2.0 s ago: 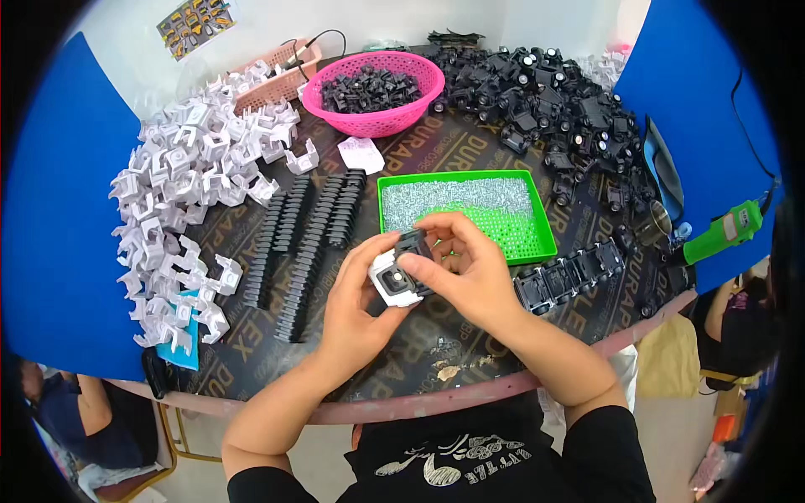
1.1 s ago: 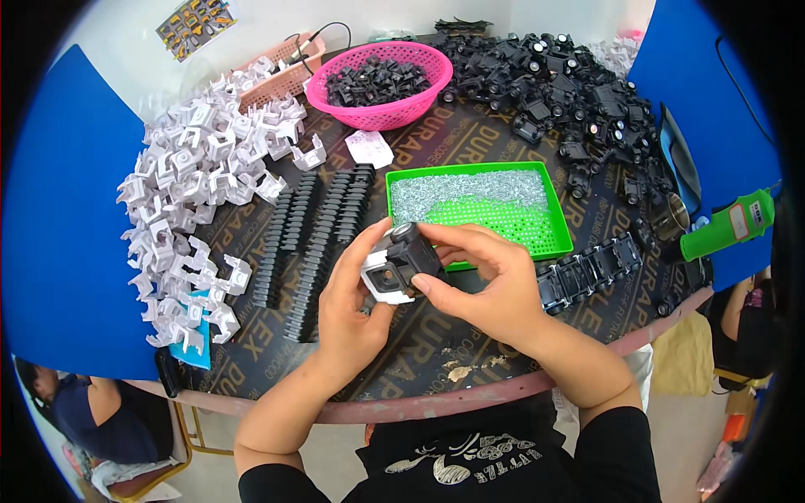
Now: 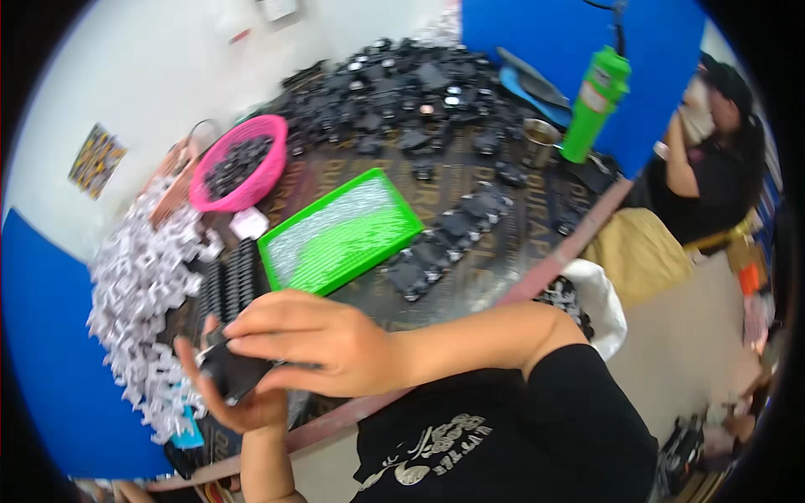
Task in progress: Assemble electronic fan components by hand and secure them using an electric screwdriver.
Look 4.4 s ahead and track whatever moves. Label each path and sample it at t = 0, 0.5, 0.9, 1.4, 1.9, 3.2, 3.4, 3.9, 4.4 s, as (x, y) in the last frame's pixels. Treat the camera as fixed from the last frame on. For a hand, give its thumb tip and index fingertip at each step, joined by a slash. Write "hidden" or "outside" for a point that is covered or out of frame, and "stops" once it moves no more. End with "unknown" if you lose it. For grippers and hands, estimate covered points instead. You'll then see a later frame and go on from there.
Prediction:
black and white toy car assembly: (234, 365) (384, 195) (501, 187) (469, 204) stops
white plastic cab shell: hidden hidden hidden hidden (181, 303) (248, 301) (243, 299) (244, 307) (236, 326)
small black square insert: (283, 355) (283, 355) (283, 355) (283, 355) (295, 349) (255, 278) (258, 271) (254, 289) (245, 305)
left hand: (271, 374)/(194, 368) (362, 302)/(282, 252) (418, 338)/(379, 287) (245, 310)/(217, 276) (205, 294)/(180, 290) (274, 327)/(217, 281) (273, 326)/(216, 280) (277, 332)/(212, 290) (274, 348)/(199, 308)
right hand: (271, 390)/(241, 349) (397, 221)/(421, 199) (499, 182)/(505, 177) (338, 322)/(325, 299) (308, 352)/(286, 346) (275, 288)/(253, 256) (278, 280)/(255, 254) (277, 295)/(253, 264) (271, 306)/(244, 275)

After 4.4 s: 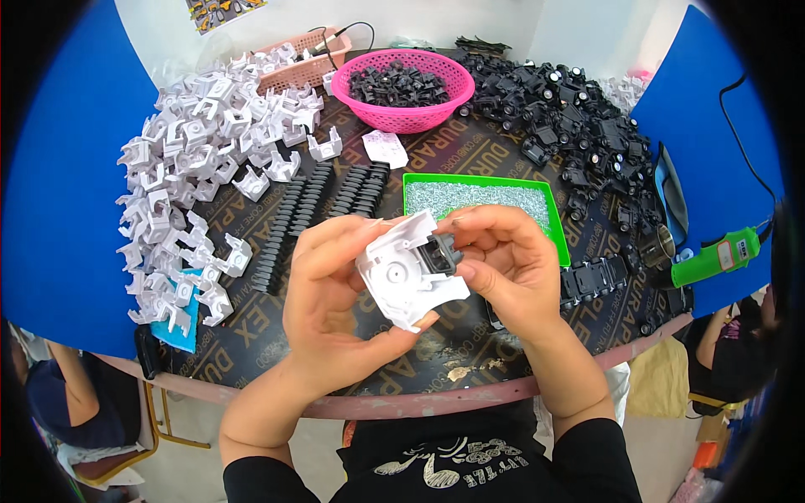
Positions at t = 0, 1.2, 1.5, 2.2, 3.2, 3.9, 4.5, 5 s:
white plastic cab shell: (407, 272) (407, 257) (178, 186) (264, 173) (401, 250) (410, 258) (401, 248) (291, 186)
small black square insert: (438, 254) (428, 247) (365, 209) (265, 152) (412, 247) (411, 250) (410, 253) (290, 205)
dark square window frame: hidden hidden hidden (368, 230) (439, 230) (428, 246) (408, 251) (290, 205)
left hand: (424, 317)/(381, 224) (421, 298)/(384, 209) (177, 189)/(166, 184) (286, 177)/(255, 152) (420, 290)/(411, 207) (422, 285)/(422, 216) (421, 275)/(404, 211) (280, 183)/(295, 177)
right hand: (457, 269)/(458, 218) (448, 231)/(404, 252) (393, 277)/(382, 261) (371, 240)/(377, 232) (438, 253)/(438, 219) (431, 246)/(429, 225) (407, 272)/(409, 232) (574, 199)/(581, 189)

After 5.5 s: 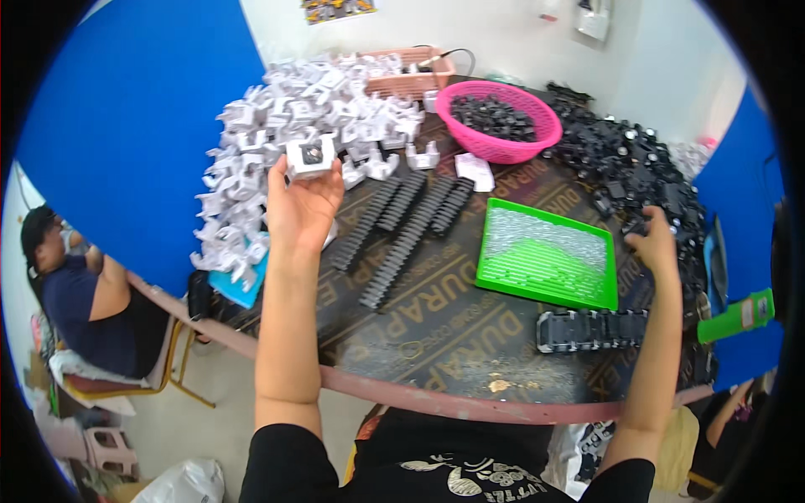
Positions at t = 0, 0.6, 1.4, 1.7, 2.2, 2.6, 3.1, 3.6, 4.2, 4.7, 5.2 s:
white plastic cab shell: (309, 157) (468, 254) (468, 261) (456, 257) (465, 257) (459, 250) (632, 248) hidden hidden hidden hidden
dark square window frame: (311, 153) (468, 255) (469, 263) (457, 260) hidden hidden hidden hidden hidden hidden hidden
black wheeled toy chassis: (638, 226) (514, 239) (502, 244) (481, 243) (492, 261) (487, 264) (653, 254) (662, 317) (664, 321) stops
left hand: (281, 158)/(315, 150) (489, 289)/(472, 219) (482, 283)/(468, 220) (477, 283)/(456, 211) (478, 277)/(473, 245) (468, 273)/(452, 238) (486, 329)/(492, 269) (509, 377)/(520, 314) (270, 194)/(257, 178) (314, 219)/(307, 194) (310, 223)/(300, 209)
right hand: (630, 239)/(644, 211) (498, 267)/(513, 227) (496, 281)/(502, 251) (480, 285)/(483, 257) (484, 290)/(505, 254) (473, 292)/(495, 249) (633, 252)/(649, 258) (657, 304)/(663, 303) (440, 278)/(439, 253) (456, 230)/(453, 222) (432, 251)/(443, 231)

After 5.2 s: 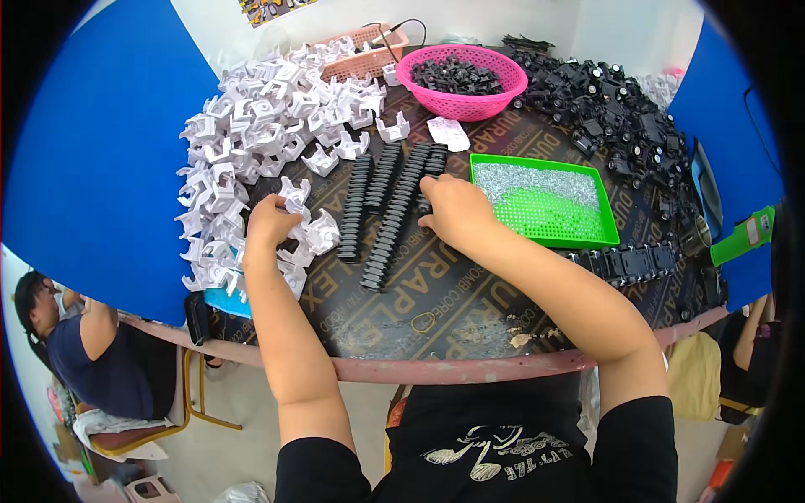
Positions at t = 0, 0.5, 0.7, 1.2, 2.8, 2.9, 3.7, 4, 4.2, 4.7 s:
white plastic cab shell: (293, 197) (272, 192) (379, 180) (440, 198) (472, 219) (471, 219) (346, 158) (269, 167) (275, 173) (346, 158)
dark square window frame: (425, 205) (437, 217) (469, 195) (498, 172) (494, 211) (494, 211) (344, 161) (267, 181) (275, 183) (320, 194)
left hand: (297, 219)/(284, 208) (267, 196)/(263, 186) (373, 181)/(375, 156) (467, 238)/(426, 161) (432, 188)/(487, 199) (431, 188)/(485, 198) (321, 155)/(355, 141) (246, 168)/(270, 147) (259, 165)/(269, 158) (332, 162)/(342, 148)
right hand: (426, 220)/(432, 198) (435, 233)/(444, 215) (456, 231)/(466, 205) (499, 197)/(499, 181) (502, 203)/(503, 186) (499, 207)/(500, 190) (500, 153)/(498, 144) (450, 83)/(463, 73) (457, 106)/(460, 94) (470, 100)/(469, 93)

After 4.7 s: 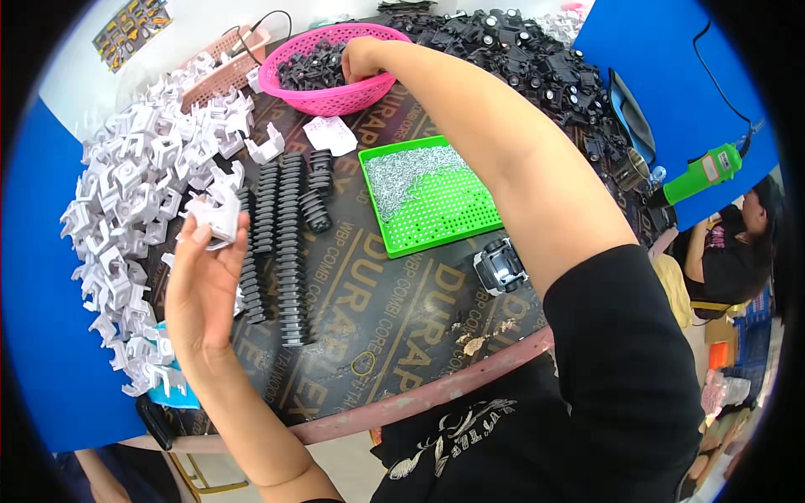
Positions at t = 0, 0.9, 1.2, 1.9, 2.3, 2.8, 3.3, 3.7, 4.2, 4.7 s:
white plastic cab shell: (215, 214) (338, 252) (369, 266) (352, 275) (379, 264) (372, 258) (359, 264) (358, 267) (403, 271) (644, 260)
dark square window frame: (202, 268) (330, 272) (361, 287) (345, 294) (365, 279) (362, 272) (360, 278) (475, 274) (580, 267) (639, 263)
small black square insert: hidden (379, 233) (421, 203) (372, 255) (394, 254) (376, 244) hidden hidden hidden hidden
black wheeled toy chassis: hidden hidden hidden hidden (534, 118) (418, 175) (373, 250) (383, 264) (426, 280) (651, 280)
row of assembled toy cars: (503, 265) (503, 265) (503, 265) (503, 265) (503, 265) (503, 265) (503, 265) (503, 265) (503, 265) (588, 205)
left hand: (198, 229)/(209, 200) (385, 269)/(328, 204) (420, 286)/(348, 219) (388, 285)/(343, 231) (417, 294)/(370, 228) (402, 273)/(355, 219) (392, 270)/(346, 208) (399, 275)/(353, 223) (432, 299)/(373, 232) (603, 247)/(613, 199)
right hand: (351, 83)/(348, 76) (391, 234)/(395, 220) (423, 216)/(440, 202) (389, 266)/(388, 255) (537, 130)/(531, 110) (439, 193)/(455, 181) (388, 292)/(387, 249) (399, 300)/(394, 239) (444, 309)/(478, 284) (646, 274)/(642, 277)

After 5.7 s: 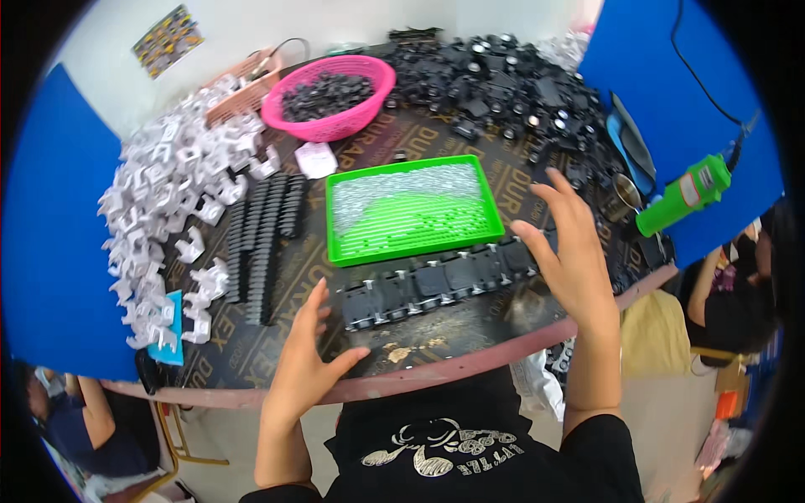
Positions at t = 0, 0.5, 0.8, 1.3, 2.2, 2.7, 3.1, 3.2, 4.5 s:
small black square insert: (400, 157) (422, 153) (386, 123) (357, 195) (367, 221) (357, 231) (342, 249) (346, 243) (193, 208)
white plastic cab shell: hidden (188, 244) (209, 233) (307, 231) (341, 266) (348, 258) (339, 259) (338, 257) (185, 226)
left hand: (365, 349)/(323, 277) (181, 231)/(160, 203) (219, 245)/(192, 223) (291, 225)/(287, 192) (336, 283)/(303, 216) (327, 243)/(334, 227) (331, 255)/(329, 215) (325, 253)/(323, 214) (203, 216)/(182, 212)
right hand: (521, 229)/(543, 198) (425, 164)/(424, 158) (384, 143)/(383, 129) (359, 221)/(354, 170) (370, 241)/(361, 203) (365, 247)/(353, 206) (354, 265)/(343, 235) (355, 262)/(344, 232) (310, 228)/(303, 221)

